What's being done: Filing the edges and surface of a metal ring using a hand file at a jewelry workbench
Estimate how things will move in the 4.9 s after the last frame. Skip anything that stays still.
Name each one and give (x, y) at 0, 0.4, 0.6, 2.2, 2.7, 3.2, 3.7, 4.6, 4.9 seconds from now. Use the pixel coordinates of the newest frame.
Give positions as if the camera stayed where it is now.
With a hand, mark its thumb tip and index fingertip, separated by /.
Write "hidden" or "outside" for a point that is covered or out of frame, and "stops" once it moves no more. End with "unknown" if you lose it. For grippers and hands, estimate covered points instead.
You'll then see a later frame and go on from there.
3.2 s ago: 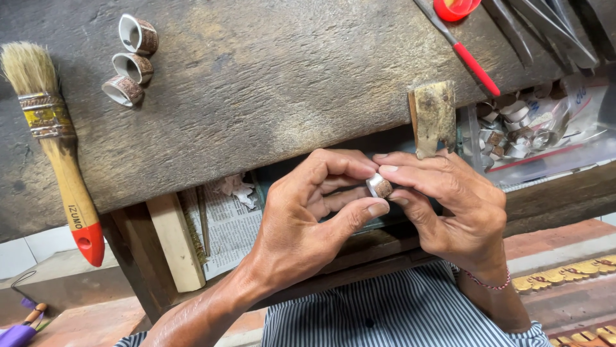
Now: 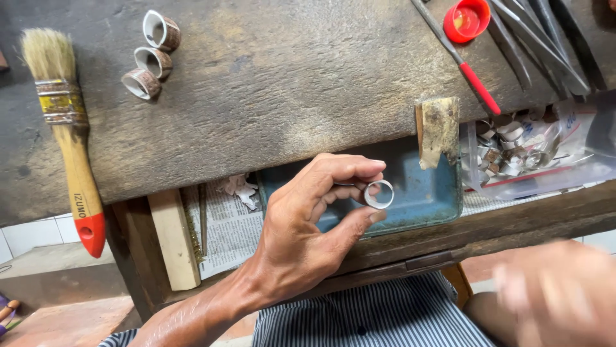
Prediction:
silver ring with brown pattern: (378, 194) (312, 146) (309, 140) (303, 138) (304, 138) (309, 144) (307, 142) (308, 138) (305, 132)
red-handled metal file: (458, 60) (448, 49) (448, 50) hidden hidden hidden (373, 159) (364, 168) (358, 175)
left hand: (380, 212)/(376, 169) (312, 158)/(314, 140) (310, 152)/(310, 138) (306, 148)/(298, 127) (304, 142)/(297, 126) (309, 153)/(300, 129) (311, 156)/(300, 132) (312, 149)/(301, 130) (305, 143)/(296, 130)
right hand: (524, 257)/(554, 246) (454, 92)/(450, 76) (459, 87)/(450, 74) unknown

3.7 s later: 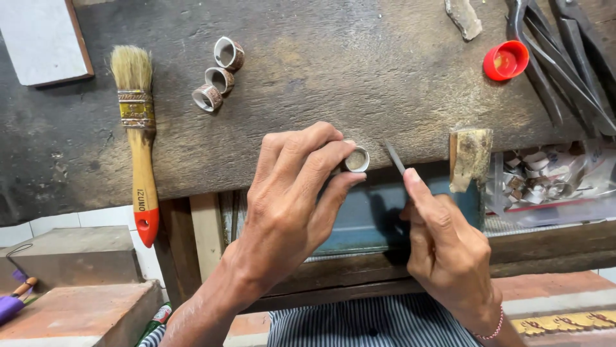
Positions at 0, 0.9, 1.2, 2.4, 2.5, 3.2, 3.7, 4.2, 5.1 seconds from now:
silver ring with brown pattern: (356, 159) (357, 155) (356, 150) (357, 147) (358, 148) (358, 147) (361, 148) (364, 148) (358, 145)
red-handled metal file: (407, 176) (398, 184) (392, 189) (377, 160) (388, 158) (398, 161) (380, 159) (406, 169) (387, 169)
left hand: (358, 171)/(351, 150) (361, 166)/(351, 148) (356, 160)/(347, 148) (354, 154)/(345, 153) (356, 155)/(345, 154) (357, 157)/(345, 156) (363, 158)/(346, 151) (365, 156)/(352, 148) (356, 155)/(347, 153)
right hand: (421, 211)/(415, 178) (416, 221)/(410, 186) (410, 222)/(399, 190) (411, 186)/(384, 162) (416, 188)/(395, 163) (421, 194)/(402, 165) (414, 188)/(389, 162) (427, 202)/(412, 166) (419, 194)/(392, 168)

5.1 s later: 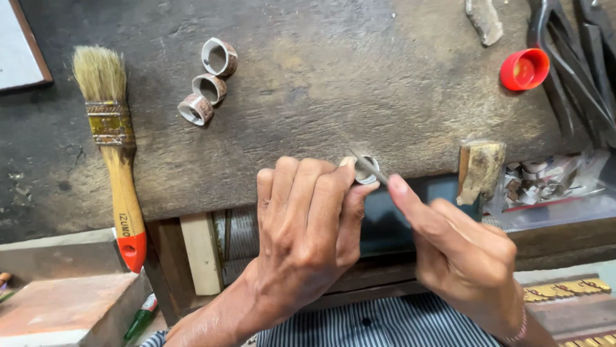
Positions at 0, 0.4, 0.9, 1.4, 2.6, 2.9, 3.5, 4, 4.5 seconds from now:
red-handled metal file: (392, 187) (404, 199) (403, 198) (403, 192) (393, 188) (411, 185) (404, 201) stops
right hand: (423, 211)/(397, 185) (430, 224)/(413, 198) (430, 223)/(411, 196) (429, 219)/(405, 192) (422, 213)/(397, 186) (431, 214)/(414, 187) (433, 221)/(412, 197) stops

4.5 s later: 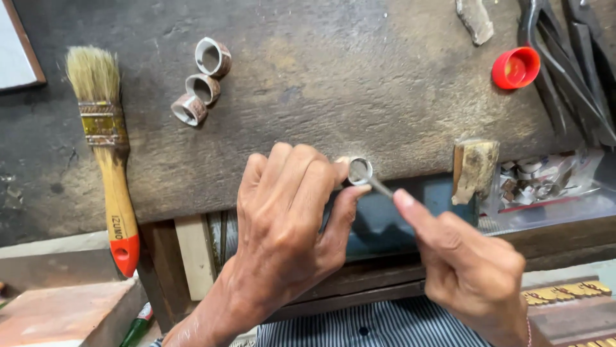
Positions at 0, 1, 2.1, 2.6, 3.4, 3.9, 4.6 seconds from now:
red-handled metal file: (397, 200) (402, 197) (393, 198) (395, 200) (389, 170) (381, 170) (397, 202)
right hand: (421, 220)/(404, 195) (426, 222)/(409, 195) (423, 218)/(397, 195) (420, 221)/(400, 196) (415, 205)/(398, 173) (416, 203)/(391, 176) (419, 221)/(401, 195)

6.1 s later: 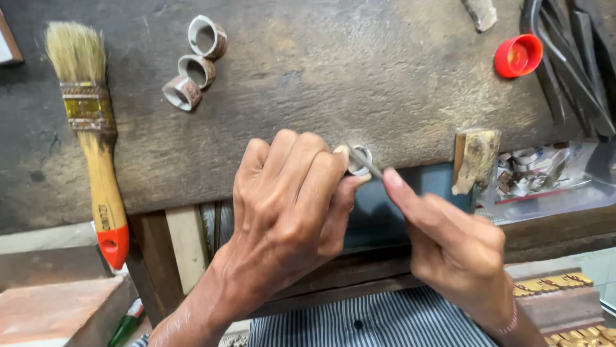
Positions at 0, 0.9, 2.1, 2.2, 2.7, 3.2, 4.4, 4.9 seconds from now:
silver ring with brown pattern: (358, 160) (400, 200) (396, 203) (395, 203) (397, 207) (395, 208) (386, 205) (341, 162)
red-handled metal file: (386, 180) (445, 180) (427, 207) (425, 206) (432, 196) (430, 195) (429, 189) (399, 164)
left hand: (359, 172)/(340, 173) (405, 224)/(382, 200) (405, 235)/(414, 182) (405, 237)/(413, 185) (399, 230)/(405, 184) (396, 231)/(407, 184) (390, 218)/(395, 189) (338, 175)/(338, 153)
right hand: (409, 204)/(390, 176) (428, 200)/(428, 169) (399, 209)/(419, 203) (397, 208)/(417, 196) (411, 208)/(432, 186) (417, 204)/(421, 182) (436, 204)/(432, 176) (417, 200)/(413, 165)

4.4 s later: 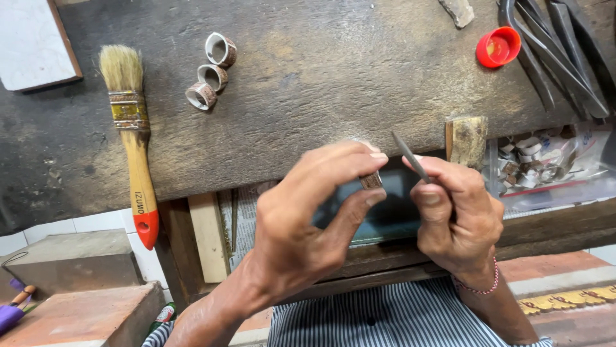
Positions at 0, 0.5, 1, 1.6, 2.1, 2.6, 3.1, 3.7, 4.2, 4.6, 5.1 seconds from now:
silver ring with brown pattern: (371, 179) (329, 143) (339, 150) (342, 149) (352, 156) stops
red-handled metal file: (422, 173) (393, 152) (389, 169) (369, 162) (377, 171) (367, 159) (368, 155) (371, 149) (378, 148) (362, 146) (360, 144)
left hand: (375, 191)/(377, 164) (328, 155)/(326, 136) (345, 156)/(328, 141) (340, 154)/(327, 154) (350, 161)/(338, 154) stops
right hand: (428, 186)/(424, 162) (412, 185)/(405, 151) (407, 204)/(399, 169) (395, 192)/(375, 163) (403, 200)/(385, 171) (397, 186)/(376, 160) (398, 181)/(376, 155) (401, 180)/(382, 152) (405, 179)/(386, 152) (393, 177)/(375, 149) (393, 178)/(373, 149)

